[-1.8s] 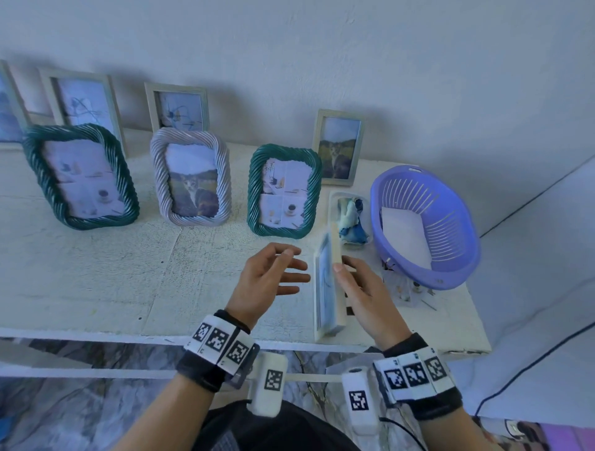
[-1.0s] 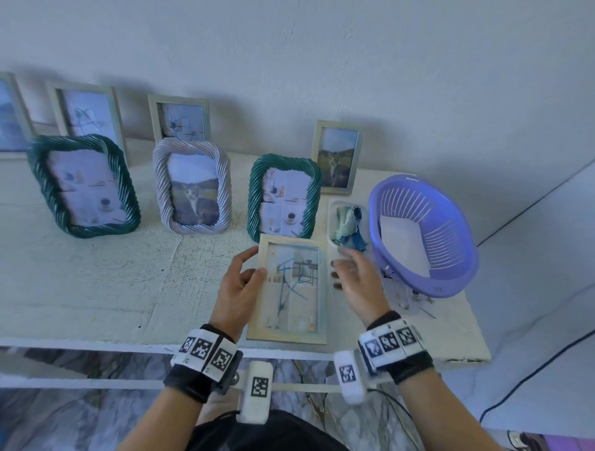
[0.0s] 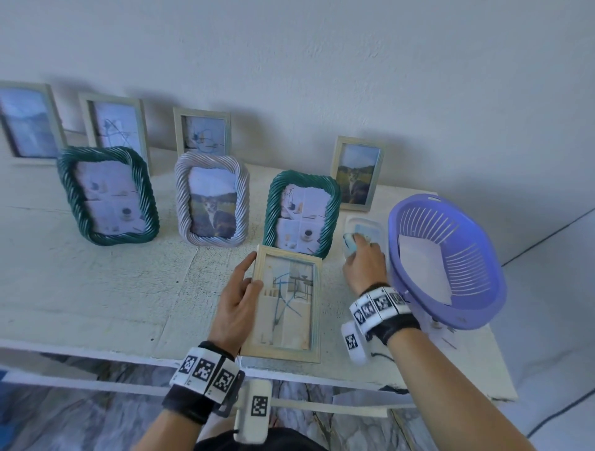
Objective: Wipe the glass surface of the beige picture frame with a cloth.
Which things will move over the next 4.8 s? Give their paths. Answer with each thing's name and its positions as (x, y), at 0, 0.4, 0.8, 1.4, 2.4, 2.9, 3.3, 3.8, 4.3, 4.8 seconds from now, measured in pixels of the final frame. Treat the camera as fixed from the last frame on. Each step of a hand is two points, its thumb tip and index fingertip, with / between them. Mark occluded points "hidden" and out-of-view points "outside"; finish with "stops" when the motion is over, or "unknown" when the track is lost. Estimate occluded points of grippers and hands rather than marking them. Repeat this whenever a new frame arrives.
beige picture frame: (284, 304) (293, 303) (292, 304) (299, 313) (303, 326) (299, 316) (295, 311) (292, 314) stops
blue and green cloth: (351, 244) (316, 279) (299, 286) (308, 274) (303, 304) (320, 284) (313, 291) (309, 294) (313, 320) (303, 326)
left hand: (259, 281)/(259, 250) (272, 274)/(268, 248) (270, 275)/(265, 249) (276, 281)/(273, 254) (279, 294)/(275, 265) (277, 285)/(273, 258) (271, 281)/(265, 255) (268, 283)/(265, 257) (272, 283)/(273, 260) (269, 283)/(266, 260)
right hand: (354, 255)/(352, 236) (315, 291)/(314, 271) (298, 303)/(291, 291) (311, 289)/(304, 280) (305, 316)/(297, 314) (326, 298)/(316, 293) (327, 308)/(315, 304) (320, 307)/(312, 308) (328, 334)/(320, 340) (312, 340)/(303, 340)

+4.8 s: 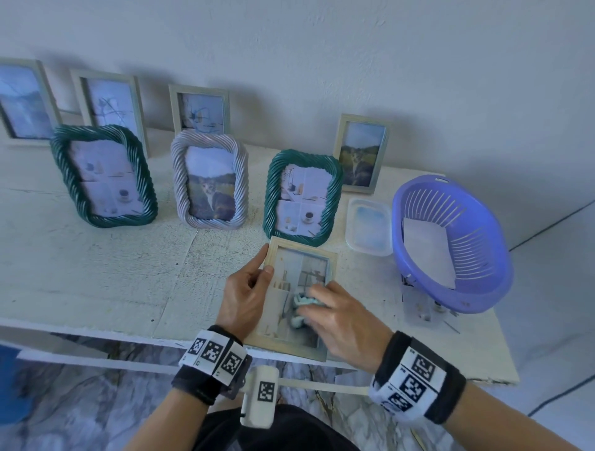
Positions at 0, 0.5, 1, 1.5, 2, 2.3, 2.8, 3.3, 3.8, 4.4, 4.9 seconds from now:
beige picture frame: (293, 299) (304, 287) (302, 284) (293, 275) (298, 274) (296, 276) (293, 273) (296, 281) (277, 280) (281, 272) (288, 264)
blue and green cloth: (302, 308) (305, 271) (301, 271) (296, 292) (310, 240) (291, 250) (304, 293) (314, 239) (359, 207) (368, 226) (368, 226)
left hand: (269, 265)/(265, 242) (277, 257)/(274, 233) (272, 252)/(269, 230) (266, 247)/(263, 225) (268, 246)/(261, 222) (264, 251)/(258, 225) (263, 248)/(258, 222) (265, 255)/(257, 229) (247, 256)/(243, 230) (245, 246)/(247, 226) (302, 249)/(293, 234)
right hand: (311, 323)/(302, 322) (319, 284)/(306, 281) (309, 288)/(298, 286) (306, 307)/(296, 304) (314, 247)/(311, 245) (295, 265)/(286, 257) (310, 306)/(307, 309) (319, 243)/(313, 236) (355, 224)/(359, 211) (344, 237)/(337, 237) (313, 272)/(300, 253)

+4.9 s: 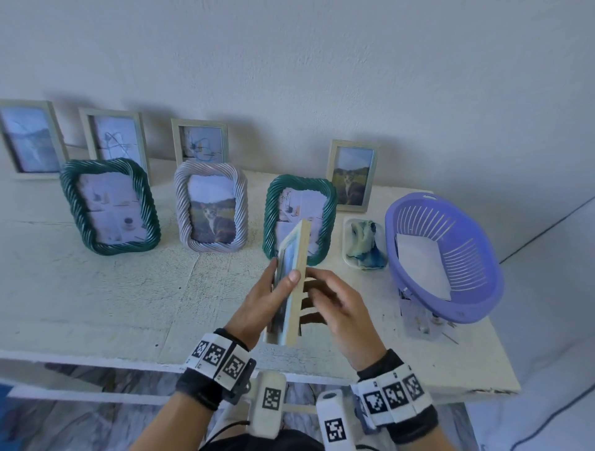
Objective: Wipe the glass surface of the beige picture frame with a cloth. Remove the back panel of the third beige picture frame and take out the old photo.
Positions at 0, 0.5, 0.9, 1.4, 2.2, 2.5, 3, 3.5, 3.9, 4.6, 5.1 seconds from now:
beige picture frame: (289, 283) (277, 279) (296, 284) (269, 160) (274, 126) (278, 146) (275, 155) (277, 162) stops
beige picture frame: (201, 145) (201, 145) (201, 145) (201, 145) (201, 145) (201, 145) (201, 145) (201, 145) (191, 139) (226, 100) (294, 295)
still-life collage photo: (202, 145) (202, 145) (202, 145) (202, 145) (202, 145) (202, 145) (202, 145) (202, 145) (196, 147) (238, 118) (294, 297)
left hand: (302, 267)/(292, 253) (279, 268)/(290, 262) (248, 237)/(275, 248) (233, 102)/(270, 149) (266, 98)/(272, 122) (270, 121)/(275, 144) (268, 128)/(268, 143) (211, 106)/(211, 105) (176, 121)/(183, 122) (210, 60)/(223, 72) (306, 295)/(278, 242)
right hand: (313, 289)/(300, 272) (302, 287)/(306, 283) (336, 252)/(303, 264) (325, 134)/(311, 147) (308, 121)/(307, 125) (305, 143)/(308, 151) (306, 153)/(312, 155) (241, 110)/(245, 110) (230, 126)/(235, 127) (277, 99)/(263, 104) (321, 270)/(305, 266)

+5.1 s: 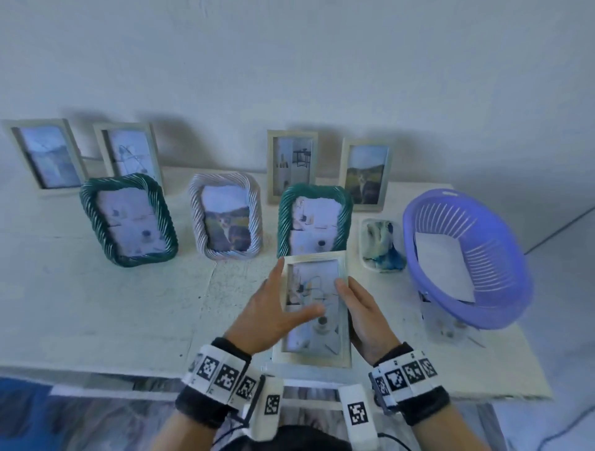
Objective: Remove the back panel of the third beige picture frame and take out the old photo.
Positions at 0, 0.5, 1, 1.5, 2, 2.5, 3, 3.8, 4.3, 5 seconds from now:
beige picture frame: (313, 309) (308, 311) (287, 325) (287, 329) stops
brown back panel with stand: hidden (317, 307) (290, 324) (291, 327) (293, 326) (292, 327) (292, 327) (292, 327) (290, 329) (310, 326)
still-life collage photo: (313, 309) hidden hidden hidden hidden hidden hidden hidden hidden (263, 346)
left hand: (326, 307)/(295, 251) (311, 302)/(295, 264) (263, 315)/(261, 302) (270, 321)/(266, 309) (265, 317)/(261, 311) (266, 319)/(261, 309) (267, 319)/(262, 309) (266, 319)/(261, 309) (268, 320)/(261, 308) (263, 324)/(261, 309)
right hand: (339, 279)/(322, 275) (343, 275)/(325, 292) (318, 318)/(312, 311) (306, 326)/(308, 323) (323, 334)/(317, 320) (296, 282)/(311, 275) (313, 280)/(319, 291) (286, 390)/(303, 375) (280, 372)/(285, 353) (302, 329)/(304, 309)

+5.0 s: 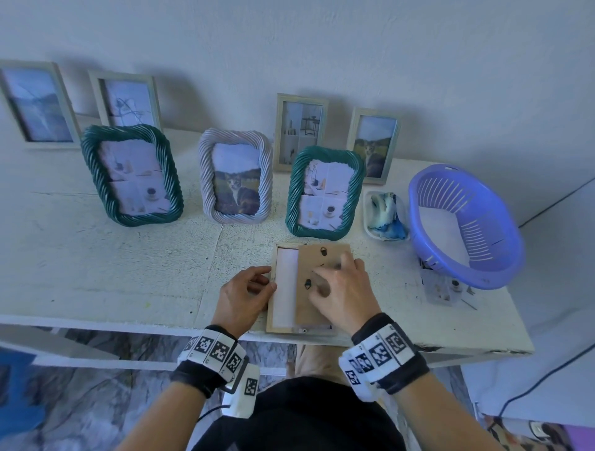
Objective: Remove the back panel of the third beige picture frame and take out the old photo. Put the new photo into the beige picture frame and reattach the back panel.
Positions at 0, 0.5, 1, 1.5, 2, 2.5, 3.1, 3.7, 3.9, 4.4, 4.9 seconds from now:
brown back panel with stand: (322, 284) (362, 297) (372, 297) stops
still-life collage photo: (286, 287) (286, 287) (296, 287) (298, 284) (302, 258) (301, 264) (414, 313) (444, 311) (448, 282) (446, 291) (446, 291)
left hand: (273, 284)/(270, 270) (271, 285)/(269, 271) (272, 284)/(270, 269) (273, 285)/(271, 269) (272, 267)/(273, 270) (280, 247)/(305, 255) (360, 259)/(365, 246) (434, 240)/(434, 229) (435, 239)/(434, 226) (433, 259)/(429, 237) (434, 255)/(429, 239)
right hand: (314, 287)/(314, 269) (354, 301)/(354, 282) (276, 320)/(293, 257) (276, 314)/(297, 250) (303, 269)/(329, 220) (325, 270)/(327, 247) (444, 332)/(436, 334) (471, 321)/(477, 325) (476, 291)/(480, 297) (531, 276)/(536, 289) (431, 230)/(435, 210)

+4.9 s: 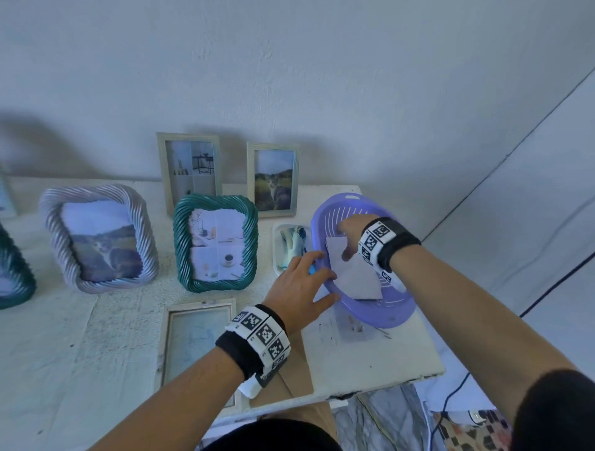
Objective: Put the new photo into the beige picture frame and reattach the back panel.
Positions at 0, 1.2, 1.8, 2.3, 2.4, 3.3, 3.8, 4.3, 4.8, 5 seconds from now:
brown back panel with stand: (284, 370) (284, 370) (284, 370) (284, 370) (284, 370) (262, 345) (193, 362) stops
white-backed photo: (354, 270) (237, 290) (205, 361) (195, 361) (194, 361) (196, 362) hidden hidden hidden hidden
left hand: (337, 296)/(333, 277) (204, 284)/(210, 282) (157, 365)/(155, 348) (158, 369)/(156, 352) stops
right hand: (340, 261)/(343, 238) (259, 252)/(258, 228) (235, 352)/(233, 341) (218, 345)/(227, 338) (217, 347)/(230, 332) (255, 346)/(277, 334) (182, 360)/(211, 342) (234, 355)/(225, 342) (233, 367)/(229, 355) (238, 364)/(231, 353)

